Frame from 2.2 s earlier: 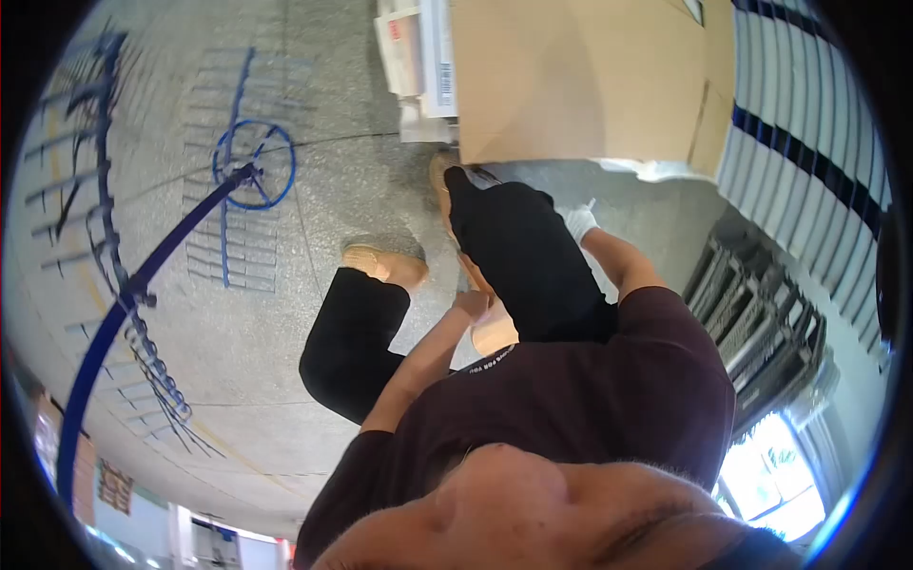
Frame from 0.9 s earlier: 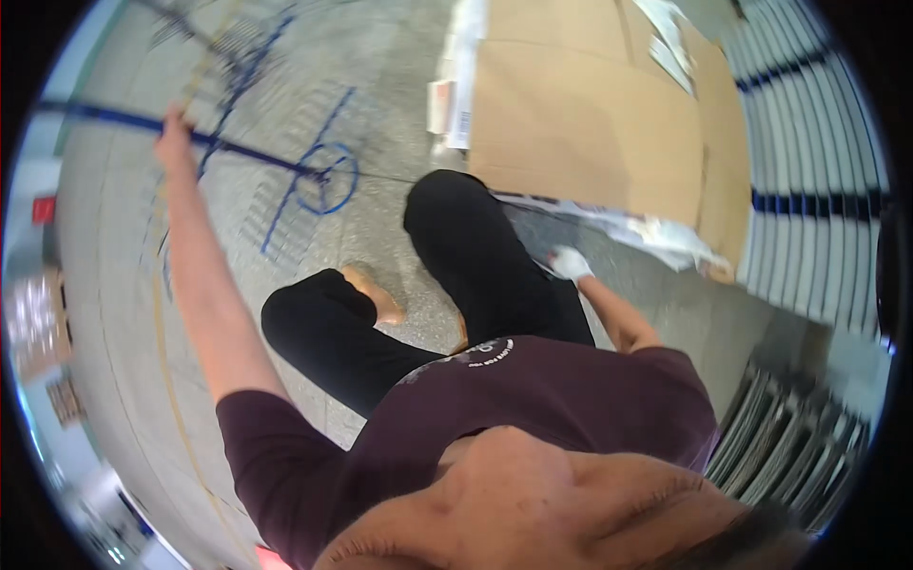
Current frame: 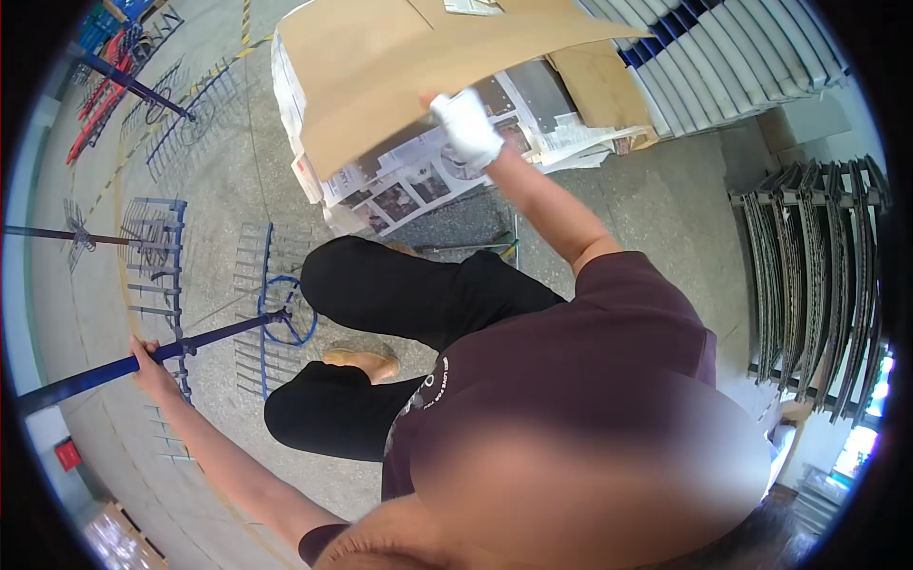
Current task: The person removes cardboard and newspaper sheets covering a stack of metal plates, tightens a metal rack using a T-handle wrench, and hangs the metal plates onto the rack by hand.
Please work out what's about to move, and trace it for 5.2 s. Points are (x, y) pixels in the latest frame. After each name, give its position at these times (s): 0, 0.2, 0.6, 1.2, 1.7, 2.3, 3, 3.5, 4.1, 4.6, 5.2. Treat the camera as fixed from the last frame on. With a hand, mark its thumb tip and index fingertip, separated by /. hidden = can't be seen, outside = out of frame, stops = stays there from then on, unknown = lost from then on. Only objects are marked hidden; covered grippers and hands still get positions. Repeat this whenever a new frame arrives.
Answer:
large brown cardboard sheets: (421, 64) (445, 42) (458, 26) (387, 63) (384, 46) (357, 36) (444, 84) (435, 54) (399, 84) (454, 79) (696, 290)
left hand: (133, 341)/(142, 344) (134, 341)/(141, 340) (206, 304)/(177, 310) (231, 277)/(226, 272) (229, 293)/(227, 289) (234, 281)/(233, 279) (300, 140)/(318, 124) (293, 167)/(292, 159) (330, 149)/(325, 135) (346, 128)/(355, 112) (391, 120)/(390, 116)
right hand: (423, 94)/(420, 87) (527, 35)/(522, 19) (461, 42)/(452, 38) (352, 108)/(351, 109) (352, 85)/(350, 87) (337, 67)/(333, 65) (578, 134)/(558, 109) (624, 59)/(603, 36) (523, 18)/(518, 16) (578, 53)/(572, 41) (721, 355)/(719, 352)

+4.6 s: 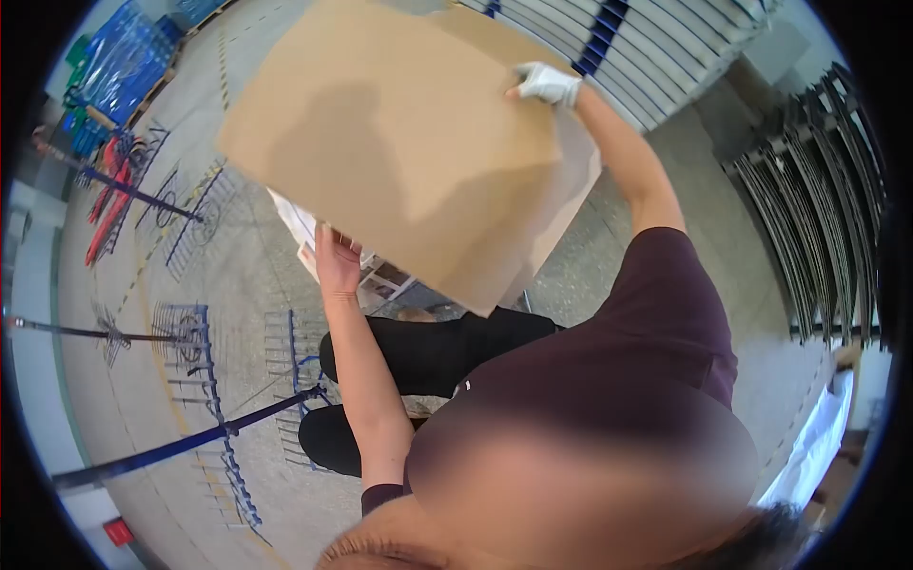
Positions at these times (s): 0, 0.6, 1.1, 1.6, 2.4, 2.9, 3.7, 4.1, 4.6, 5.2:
large brown cardboard sheets: (414, 150) (711, 278) (676, 265) (687, 225) stops
stained folded cardboard sheet: (492, 36) (492, 36) (492, 36) (492, 36) (534, 53) (511, 46) (678, 219) (678, 249) (713, 281) (641, 211)
left hand: (324, 223)/(329, 207) (367, 202)/(367, 197) (369, 224)/(359, 220) (385, 239)/(377, 234) (372, 230)/(369, 227) (370, 231)/(368, 228) (433, 190)/(430, 186) (415, 202)/(413, 199) (421, 202)/(419, 199) (408, 224)/(401, 222)
right hand: (509, 92)/(503, 81) (747, 334)/(745, 332) (692, 302)/(691, 299) (612, 180)/(612, 181) (528, 89)/(529, 92) (500, 76)/(500, 77) (690, 322)/(682, 320) (690, 339)/(685, 336) (666, 302)/(665, 297) (607, 220)/(607, 218)

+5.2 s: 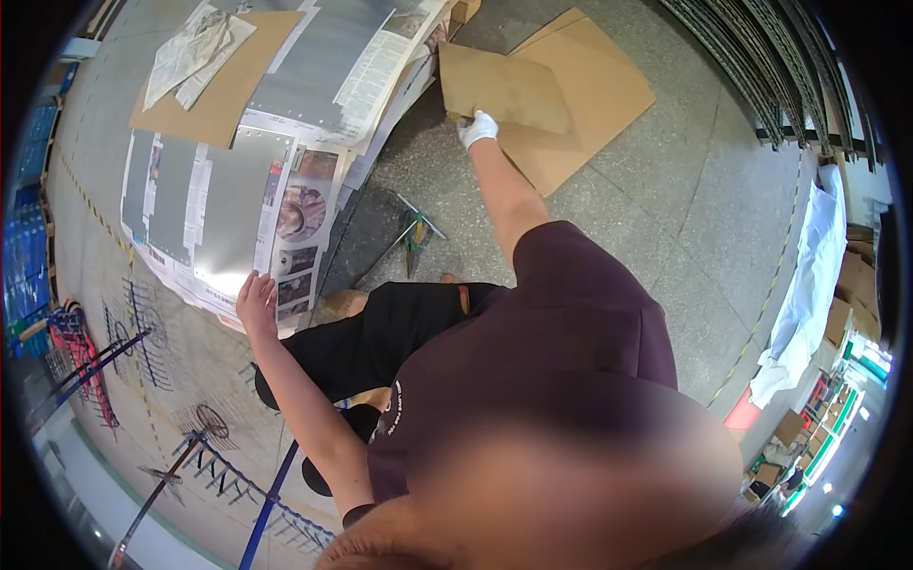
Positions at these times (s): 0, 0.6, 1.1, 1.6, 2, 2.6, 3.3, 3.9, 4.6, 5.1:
stained folded cardboard sheet: (506, 90) (536, 114) (536, 114) (536, 114) (536, 114) (536, 114) (536, 114) (536, 114) (536, 114) hidden
creased brown cardboard sheet: (221, 85) (221, 85) (226, 92) (196, 110) (252, 143) (376, 186) (339, 186) (322, 180) (688, 122) (568, 97)
loose newspaper sheets: (195, 57) (195, 57) (193, 70) (190, 86) (187, 100) (275, 147) (252, 157) (224, 188) (252, 206) (252, 204)
left hand: (257, 277)/(255, 271) (265, 273)/(264, 266) (245, 280)/(246, 272) (235, 306)/(235, 296) (225, 289)/(222, 281) (293, 199)/(260, 182) (278, 176)/(261, 171) (279, 164)/(229, 159) (304, 199)/(263, 190) (316, 240)/(283, 195)
right hand: (479, 106)/(479, 103) (555, 141)/(550, 143) (227, 135)/(226, 148) (193, 99)/(188, 105) (310, 190)/(303, 174) (479, 188)/(472, 177) (439, 222)/(427, 196) (449, 237)/(428, 201) (649, 193)/(648, 187) (523, 110)/(515, 103)

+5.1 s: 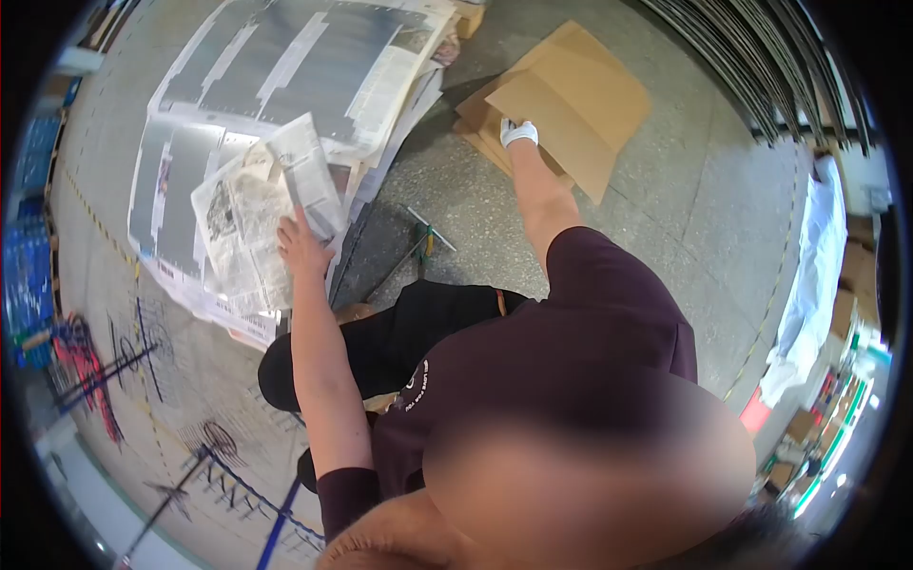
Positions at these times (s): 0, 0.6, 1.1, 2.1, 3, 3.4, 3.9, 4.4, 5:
creased brown cardboard sheet: (571, 107) (533, 111) stops
loose newspaper sheets: (267, 214) (257, 227) (266, 216) (347, 169) (588, 249) hidden hidden hidden hidden
shiny perforated metal plate: (208, 282) (208, 282) (208, 282) (208, 282) (208, 282) (208, 282) (223, 272) (224, 277) (222, 293)
left hand: (330, 251)/(297, 205) (296, 251)/(279, 231) (232, 243)/(229, 224) (315, 250)/(307, 218) (316, 261)/(300, 246) (252, 323)/(247, 320) (264, 315)/(269, 315) (266, 309)/(270, 314) (264, 322)/(268, 322)
right hand: (528, 122)/(519, 115) (322, 218)/(325, 213) (355, 213)/(347, 203) (430, 177)/(426, 179) (502, 287)/(511, 288) (277, 230)/(280, 234) (282, 225)/(281, 235) (279, 232)/(280, 238) (271, 235)/(272, 242)

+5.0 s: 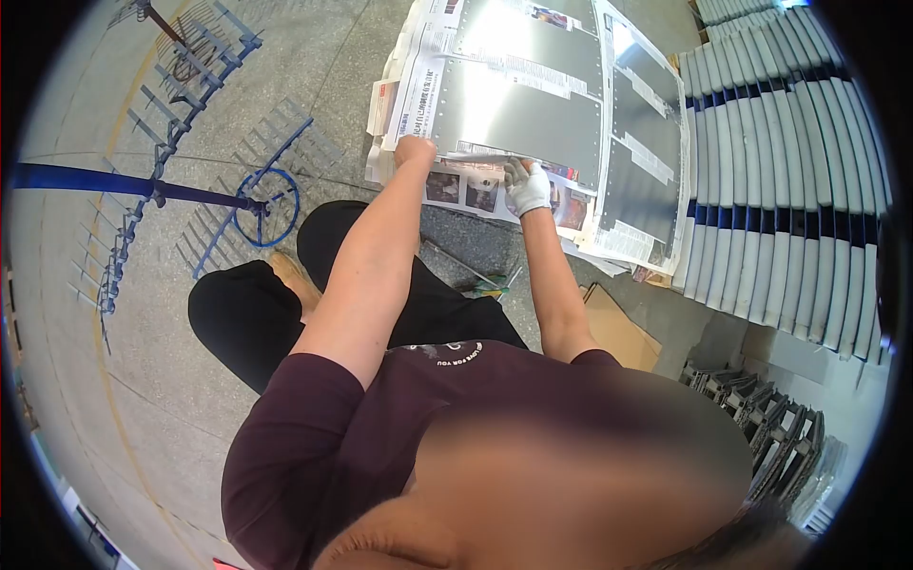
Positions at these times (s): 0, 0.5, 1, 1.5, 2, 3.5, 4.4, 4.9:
metal T-handle wrench: (464, 265) (464, 265) (464, 265) (464, 265) (464, 265) (464, 265) (464, 265) (500, 279)
left hand: (425, 141)/(420, 144) (443, 135)/(432, 139) (439, 137)/(423, 141) (436, 135)/(424, 141) (445, 140)/(428, 143) (479, 144)/(470, 135) (397, 186)/(400, 184) (357, 228)/(361, 219)
right hand: (531, 161)/(520, 158) (519, 157)/(528, 147) (511, 157)/(512, 146) (506, 163)/(511, 145) (505, 162)/(511, 144) (469, 304)/(472, 304) (488, 277)/(488, 272) (513, 293)/(515, 302)

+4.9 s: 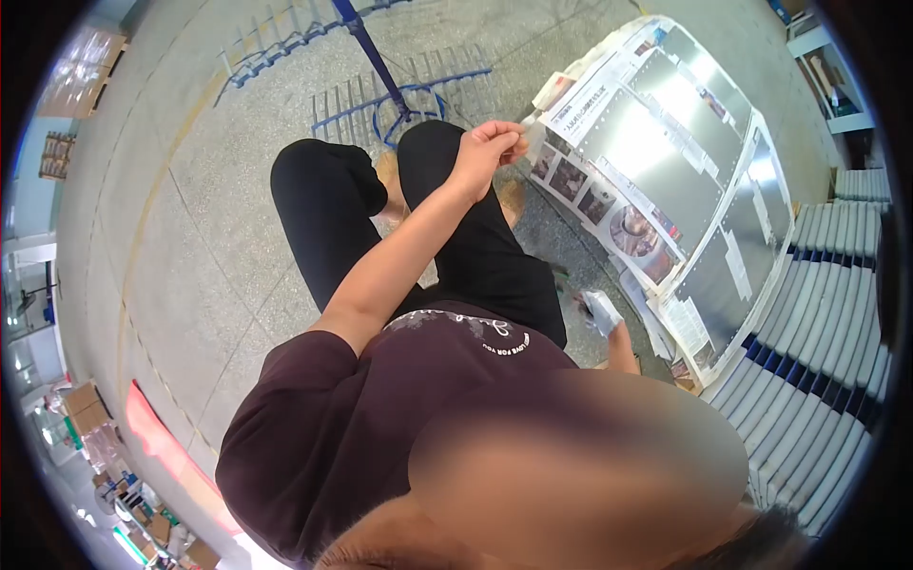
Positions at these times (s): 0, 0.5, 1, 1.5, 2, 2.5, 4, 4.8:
metal T-handle wrench: (571, 285) (480, 142) (372, 99) (360, 86) (342, 82) (349, 80) (354, 88) (364, 93)
left hand: (511, 132)/(517, 129) (368, 71)/(382, 71) (373, 134)/(356, 100) (408, 146)/(363, 98) (402, 122)/(360, 96) (400, 122)/(354, 104) (373, 127)/(375, 102) (363, 126)/(360, 99)
right hand: (579, 296)/(577, 305) (508, 197)/(484, 192) (381, 133)/(370, 133) (383, 131)/(371, 133) (424, 115)/(383, 121) (381, 137)/(370, 133) (371, 159)/(370, 141) (389, 166)/(389, 173)

